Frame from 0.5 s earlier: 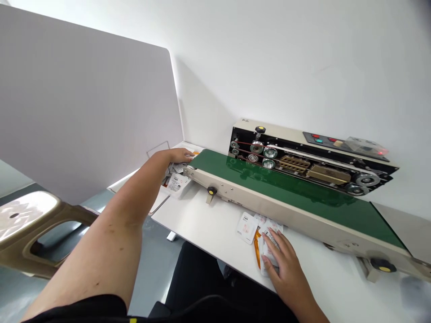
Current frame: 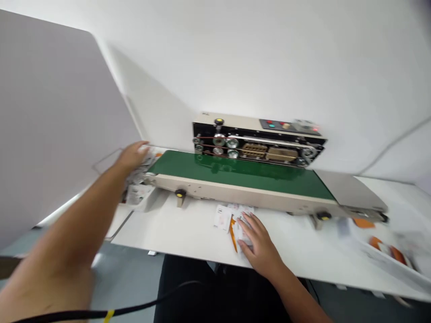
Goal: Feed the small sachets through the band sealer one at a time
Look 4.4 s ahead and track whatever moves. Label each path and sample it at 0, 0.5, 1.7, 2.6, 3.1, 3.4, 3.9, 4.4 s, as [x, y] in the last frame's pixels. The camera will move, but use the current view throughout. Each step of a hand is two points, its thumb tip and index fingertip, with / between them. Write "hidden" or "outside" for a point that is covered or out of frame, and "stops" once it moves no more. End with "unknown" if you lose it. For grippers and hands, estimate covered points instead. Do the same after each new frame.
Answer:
white sachet with red stamp: hidden hidden [254, 234] [325, 163] [302, 165] stops
white sachet with red stamp: [222, 217] [222, 217] [222, 217] [222, 215] [221, 219] [209, 217] [220, 212] [290, 172]
right hand: [240, 240]/[237, 219] [256, 228]/[247, 218] [262, 244]/[254, 235] [325, 168]/[333, 167] [259, 239]/[253, 219] [243, 252]/[237, 226] [234, 243]/[233, 220] [302, 191]/[298, 176]

